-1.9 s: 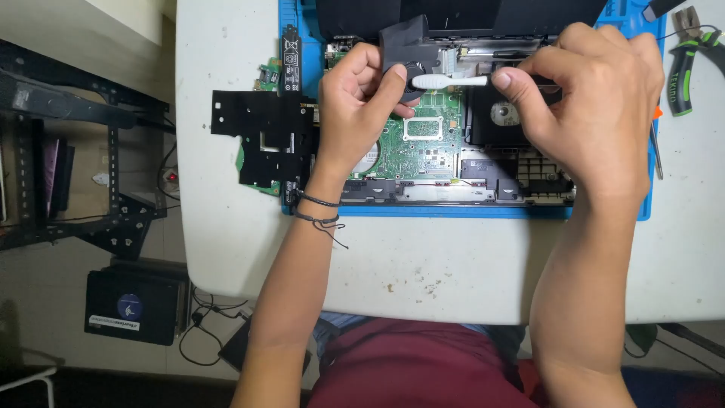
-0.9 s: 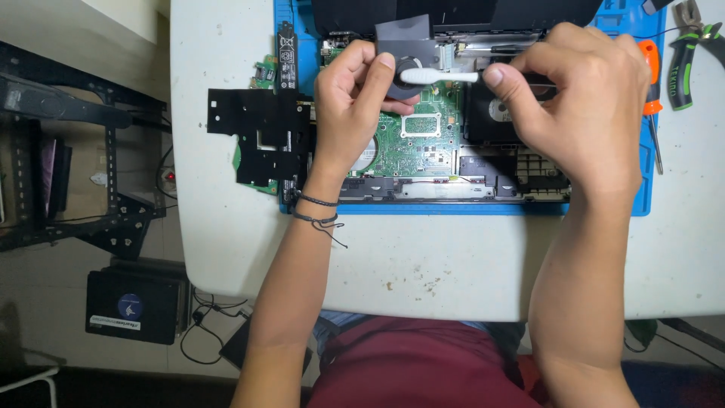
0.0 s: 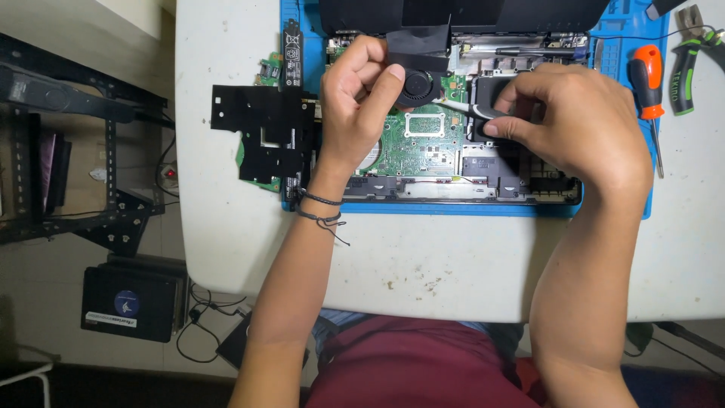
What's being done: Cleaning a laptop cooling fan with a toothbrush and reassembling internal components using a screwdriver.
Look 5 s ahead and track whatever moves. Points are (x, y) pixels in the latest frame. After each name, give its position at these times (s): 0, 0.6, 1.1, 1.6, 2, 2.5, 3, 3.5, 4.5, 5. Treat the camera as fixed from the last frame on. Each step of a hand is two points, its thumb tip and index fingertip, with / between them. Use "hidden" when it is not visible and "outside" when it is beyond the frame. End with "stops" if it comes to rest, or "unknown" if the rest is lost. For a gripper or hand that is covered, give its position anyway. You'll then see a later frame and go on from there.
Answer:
laptop cooling fan: (417, 71) (434, 82) (439, 78) (433, 75) (431, 72) (436, 78) (435, 79) (435, 75) (426, 70) (424, 76)
left hand: (397, 69)/(400, 77) (416, 78)/(421, 79) (417, 75)/(429, 39) (410, 68)/(419, 44) (409, 66)/(418, 40) (413, 71)/(420, 48) (413, 69)/(422, 52) (419, 79)/(407, 41) (411, 73)/(424, 18) (412, 84)/(429, 33)
right hand: (489, 125)/(508, 113) (459, 71)/(454, 39) (486, 60)/(470, 56) (472, 74)/(474, 74) (470, 75)/(479, 66) (466, 76)/(472, 45) (462, 83)/(480, 55) (458, 74)/(483, 49) (431, 77)/(442, 84) (439, 115)/(436, 68)

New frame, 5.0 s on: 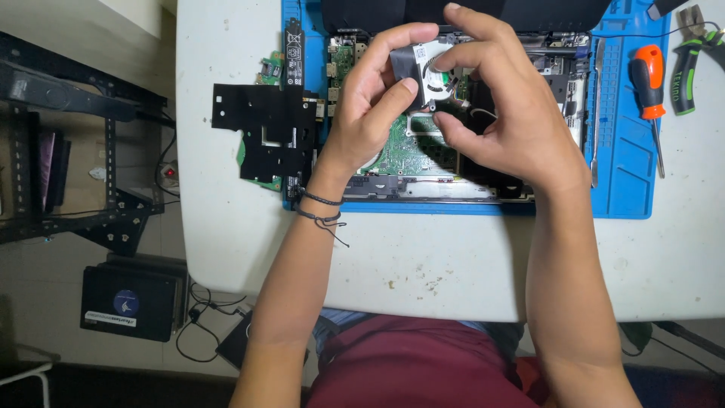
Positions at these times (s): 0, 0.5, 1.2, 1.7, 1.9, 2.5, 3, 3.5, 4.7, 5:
laptop cooling fan: (426, 75) (436, 74) (436, 72) (418, 97) (396, 119) (381, 128) (375, 133) (370, 141) (364, 149) (364, 148)
left hand: (414, 83)/(430, 32) (427, 106)/(433, 25) (427, 101)/(430, 22) (391, 89)/(399, 37) (412, 109)/(424, 81) (362, 80)/(411, 85) (335, 68)/(395, 76) (347, 56)/(407, 79) (346, 52)/(402, 81) (343, 51)/(402, 79)
right hand: (440, 114)/(438, 66) (441, 96)/(448, 61) (445, 99)/(447, 32) (432, 123)/(422, 70) (401, 129)/(409, 105) (387, 155)/(381, 101) (386, 159)/(378, 110) (376, 163)/(363, 119) (373, 162)/(366, 128) (378, 158)/(365, 126)

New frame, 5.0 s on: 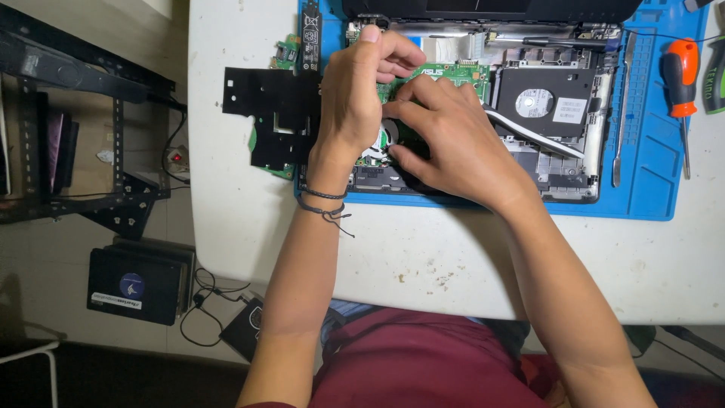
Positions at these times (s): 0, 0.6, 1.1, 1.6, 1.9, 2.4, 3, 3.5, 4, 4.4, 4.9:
left hand: (368, 35)/(424, 68) (354, 32)/(418, 69) (354, 30)/(418, 68) (351, 25)/(418, 79) (350, 26)/(417, 77) (354, 27)/(419, 76) (350, 24)/(417, 77) stops
right hand: (394, 150)/(383, 116) (386, 148)/(380, 142) (360, 153)/(369, 138) (361, 148)/(366, 146) (361, 132)/(371, 153) (360, 140)/(373, 163) (378, 153)/(374, 152) (364, 130)/(373, 152) (359, 153)/(374, 148) (378, 154)/(382, 113) (384, 139)/(386, 120)

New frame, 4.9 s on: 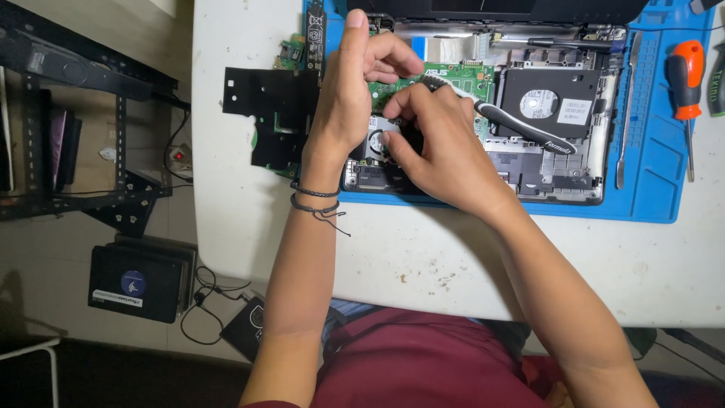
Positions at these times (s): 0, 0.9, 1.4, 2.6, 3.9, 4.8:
laptop cooling fan: (377, 136) (407, 98) (407, 100) (374, 137) (372, 138) (380, 137)
left hand: (353, 21)/(421, 73) (392, 87)/(416, 77) (390, 86)/(422, 72) (386, 75)/(415, 72) (388, 71)/(416, 75) (389, 69)/(417, 73)
right hand: (388, 138)/(389, 120) (431, 83)/(417, 88) (412, 100)/(414, 90) (392, 127)/(383, 117) (399, 128)/(373, 116) (416, 120)/(391, 104)

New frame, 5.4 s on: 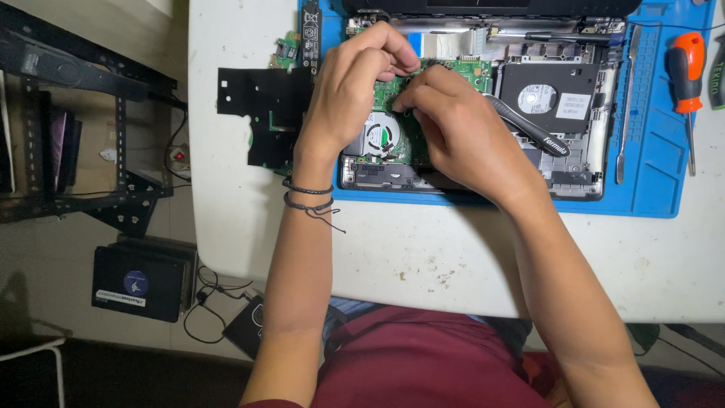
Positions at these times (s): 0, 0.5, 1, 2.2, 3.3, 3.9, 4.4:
left hand: (381, 62)/(413, 70) (383, 60)/(416, 70) (388, 55)/(411, 72) (413, 59)/(418, 70) (399, 64)/(411, 70) (441, 56)/(444, 17) (433, 39)/(437, 24)
right hand: (429, 112)/(398, 109) (432, 116)/(396, 110) (440, 120)/(407, 123) (570, 47)/(560, 23) (591, 54)/(577, 35) (562, 24)/(540, 25) (555, 23)/(588, 11)

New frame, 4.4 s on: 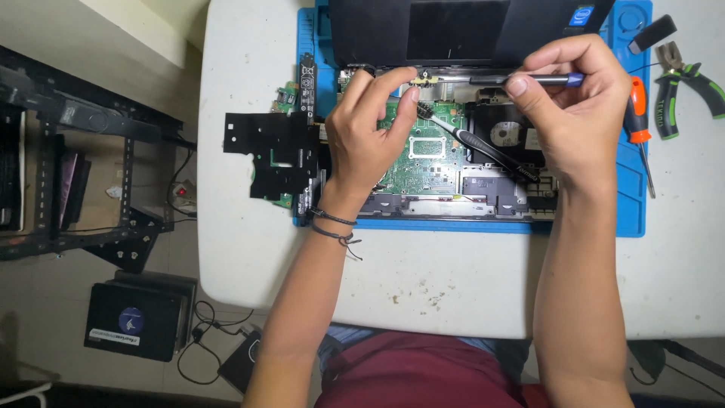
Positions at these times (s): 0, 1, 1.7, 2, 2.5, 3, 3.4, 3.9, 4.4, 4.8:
black precision screwdriver with blue cap: (485, 79) (488, 78) (517, 74) (540, 73) (547, 71) (549, 71) (545, 72) (548, 72) (464, 118) (447, 127)
left hand: (409, 88)/(412, 76) (422, 93)/(426, 87) (407, 103)/(405, 108) (410, 100)/(400, 113) (415, 91)/(412, 81) (416, 91)/(415, 84) (418, 93)/(415, 83) (396, 97)/(409, 69) (351, 87)/(397, 87) (353, 86)/(404, 98)
right hand: (510, 74)/(536, 65) (538, 53)/(552, 63) (594, 38)/(592, 54) (638, 36)/(624, 55) (655, 35)/(633, 48) (656, 37)/(634, 48) (652, 36)/(625, 54) (656, 42)/(625, 61) (529, 89)/(523, 95) (500, 101)/(499, 104)

